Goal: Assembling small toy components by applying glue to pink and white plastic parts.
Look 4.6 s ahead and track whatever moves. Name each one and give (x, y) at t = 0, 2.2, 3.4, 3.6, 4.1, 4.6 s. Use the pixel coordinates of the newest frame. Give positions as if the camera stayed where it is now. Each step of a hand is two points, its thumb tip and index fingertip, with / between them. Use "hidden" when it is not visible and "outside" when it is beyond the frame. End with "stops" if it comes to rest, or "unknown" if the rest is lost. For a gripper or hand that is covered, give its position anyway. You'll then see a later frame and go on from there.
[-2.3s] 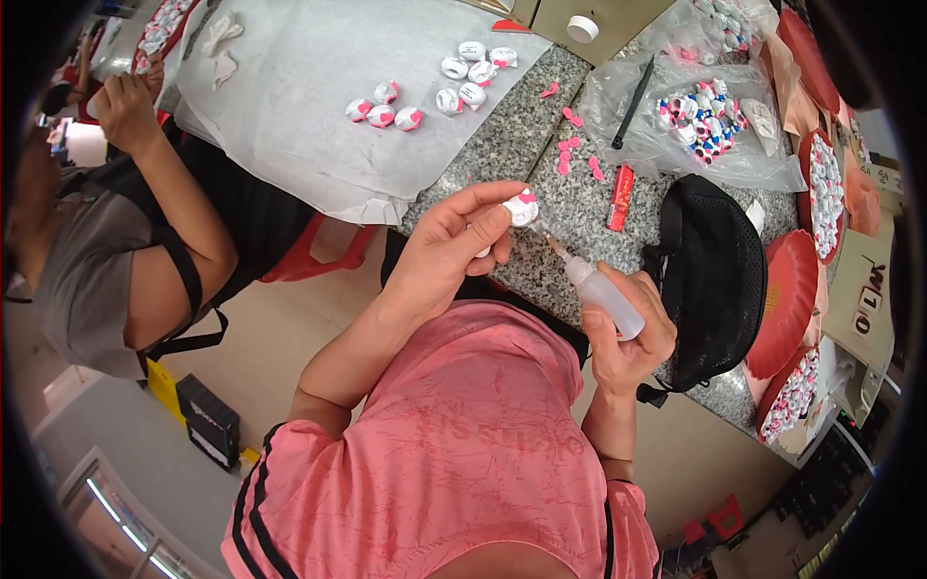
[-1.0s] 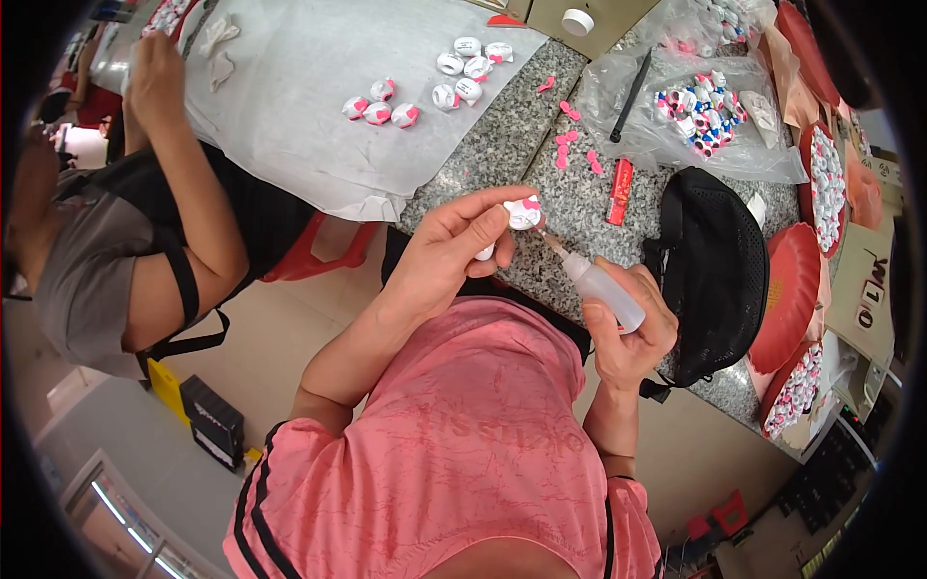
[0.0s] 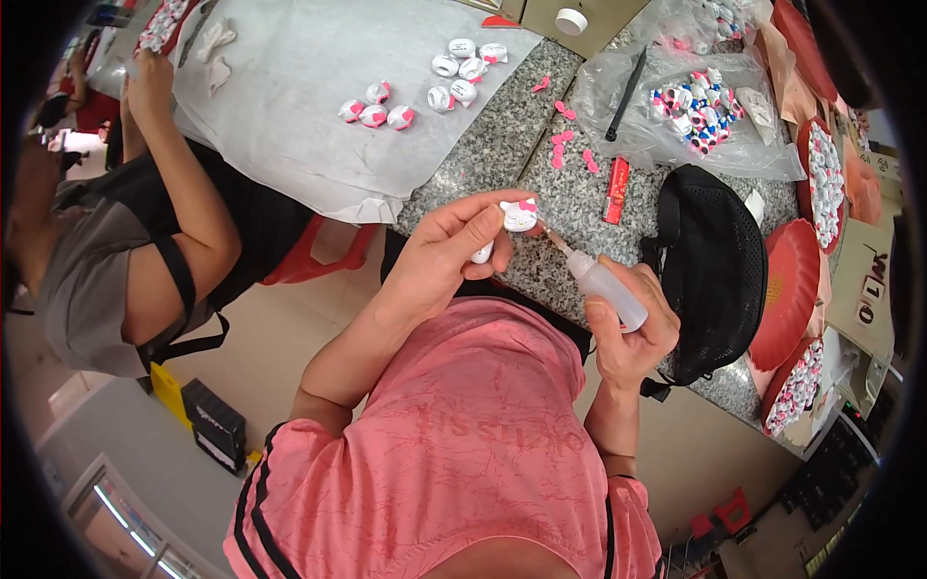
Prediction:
translucent glue bottle: (605, 288) (599, 293) (631, 254) (593, 213) stops
white toy head with pink bow: (519, 216) hidden (519, 211) (503, 215) (472, 210) (424, 210)
white toy head: (482, 252) hidden (482, 250) (467, 252) (443, 252) (401, 250)
right hand: (583, 295)/(611, 257) (583, 300)/(603, 262) (612, 263)/(636, 231) (587, 225)/(611, 199) (584, 242)/(609, 224) (453, 51)/(452, 39)

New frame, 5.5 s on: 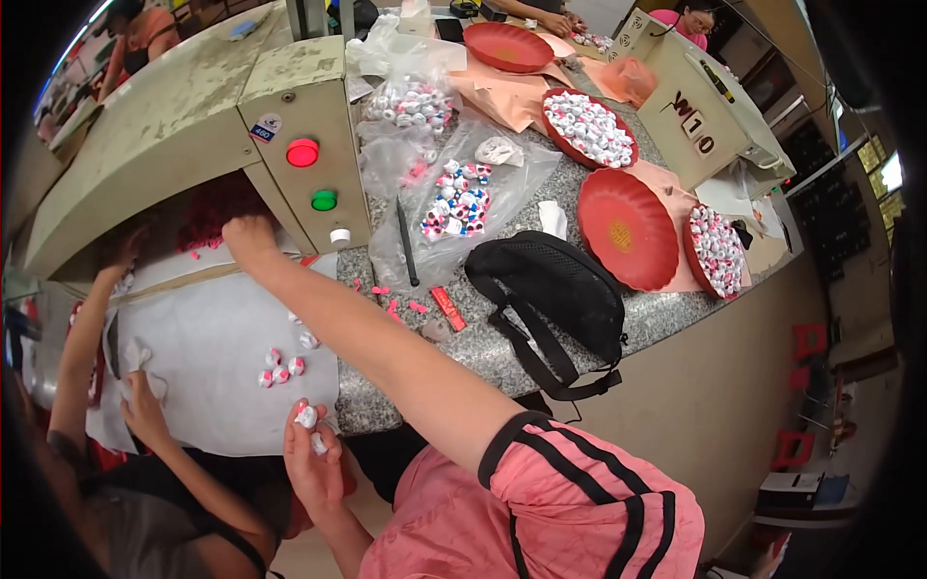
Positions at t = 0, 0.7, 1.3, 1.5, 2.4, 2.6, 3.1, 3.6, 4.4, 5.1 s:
white toy head with pink bow: (306, 415) (352, 416) (360, 414) (358, 412) (400, 396) (404, 395) (407, 387) (412, 387) stops
white toy head: (319, 443) (357, 449) (366, 447) (366, 446) (388, 428) (389, 427) (388, 418) (392, 419) (404, 420) (402, 420)
pink toy sunglasses: hidden (355, 351) (348, 333) (373, 351) (412, 389) (422, 383) (426, 388) (421, 391) (430, 391) hidden
small bunch of pink toy sunglasses: hidden (354, 368) (338, 358) stops
left hand: (296, 423)/(302, 400) (337, 425)/(347, 401) (349, 422)/(355, 399) (350, 419)/(357, 395) (390, 404)/(395, 384) (393, 401)/(396, 381) (401, 397)/(400, 376) (410, 397)/(405, 374) (428, 399)/(409, 369) (424, 399)/(411, 370)
right hand: (239, 235)/(238, 238) (346, 354)/(341, 344) (350, 342)/(341, 331) (372, 346)/(360, 339) (420, 393)/(411, 376) (426, 389)/(420, 374) (435, 377)/(428, 372) (427, 382)/(422, 377) (434, 390)/(433, 379) (431, 391)/(429, 376)

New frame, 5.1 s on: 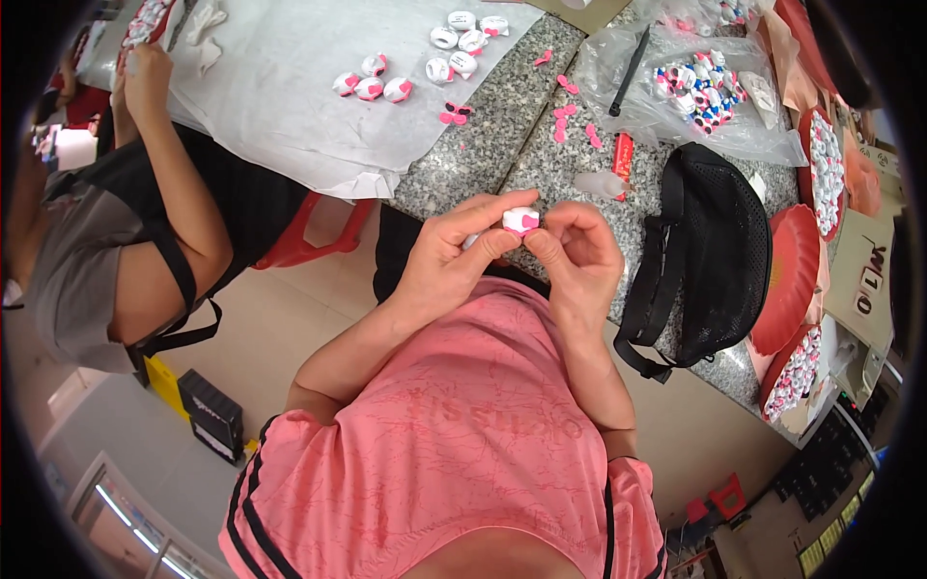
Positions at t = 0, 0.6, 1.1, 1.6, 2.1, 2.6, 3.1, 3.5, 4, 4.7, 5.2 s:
white toy head with pink bow: (521, 220) (530, 230) (532, 238) (531, 248) (532, 236) (534, 234) (539, 227) (537, 228) (535, 231) (537, 232) (536, 242)
left hand: (518, 239)/(532, 194) (524, 241)/(541, 204) (524, 247)/(544, 215) (524, 258)/(545, 224) (521, 249)/(541, 207) (522, 243)/(541, 206) (528, 240)/(543, 198) (527, 236)/(543, 203) (525, 240)/(544, 209) (527, 241)/(545, 208) (520, 250)/(546, 222)
right hand: (534, 236)/(546, 219) (533, 244)/(546, 215) (534, 249)/(550, 223) (534, 260)/(549, 232) (539, 261)/(550, 227) (542, 257)/(552, 216) (543, 250)/(552, 214) (541, 247)/(551, 217) (539, 251)/(550, 219) (541, 252)/(552, 220) (543, 265)/(554, 234)

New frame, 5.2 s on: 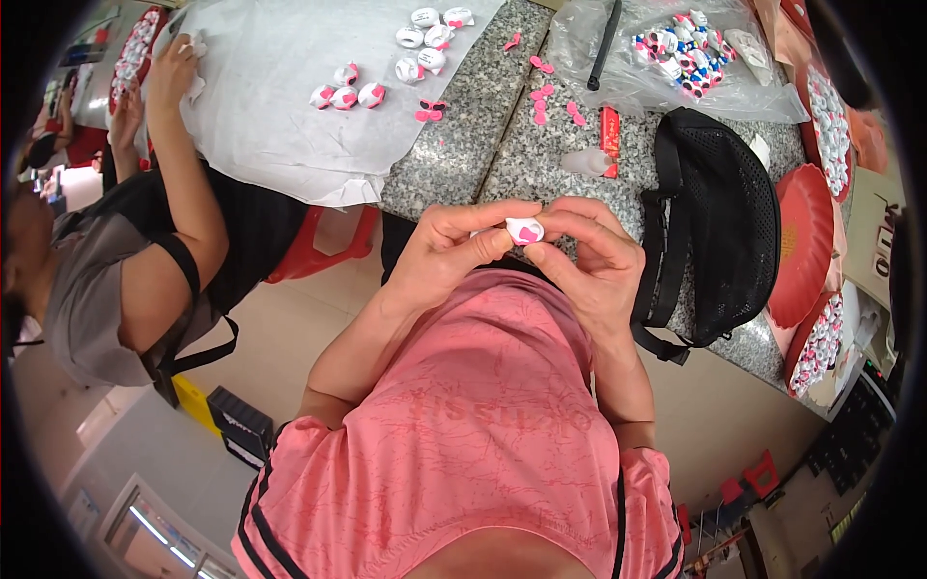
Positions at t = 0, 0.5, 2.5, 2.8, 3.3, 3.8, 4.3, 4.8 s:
white toy head: hidden hidden (489, 234) (491, 235) (491, 230) (500, 254) (483, 226) (474, 222)
pink toy sunglasses: (520, 243) (531, 239) hidden hidden hidden (527, 237) (533, 231) (530, 226)
left hand: (508, 240)/(533, 208) (518, 236)/(542, 194) (521, 239)/(542, 203) (523, 241)/(544, 202) (526, 234)/(544, 190) (516, 222)/(546, 189) (530, 232)/(536, 183) (529, 242)/(526, 203)
right hand: (535, 253)/(542, 220) (538, 249)/(551, 211) (535, 239)/(550, 206) (539, 243)/(550, 207) (536, 237)/(553, 204) (531, 244)/(555, 213) (544, 235)/(556, 209) (546, 229)/(548, 209)

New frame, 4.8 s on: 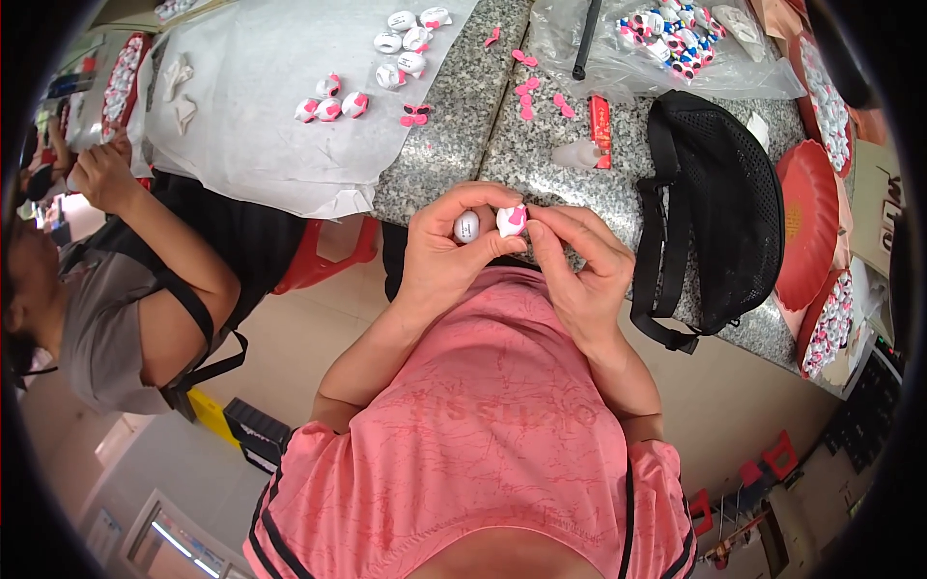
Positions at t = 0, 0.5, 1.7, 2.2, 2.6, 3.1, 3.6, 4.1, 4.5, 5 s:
white toy head with pink bow: (511, 220) hidden (522, 222) (521, 215) (524, 224) (528, 224) (525, 233) (531, 225) stops
white toy head: (466, 226) hidden (474, 236) (471, 236) (475, 238) (480, 240) stops
left hand: (524, 242)/(517, 203) (524, 245)/(520, 206) (512, 226)/(530, 208) (513, 225)/(522, 193) (523, 238)/(540, 193) (519, 238)/(537, 196) (507, 248)/(525, 216) (526, 242)/(534, 197) (524, 240)/(529, 201) (525, 240)/(529, 206)
right hand: (540, 228)/(541, 207) (540, 231)/(541, 213) (548, 227)/(541, 209) (543, 233)/(546, 207) (538, 250)/(551, 220) (534, 247)/(550, 214) (533, 249)/(545, 219) (541, 243)/(552, 200) (542, 239)/(539, 199) (540, 236)/(543, 200)

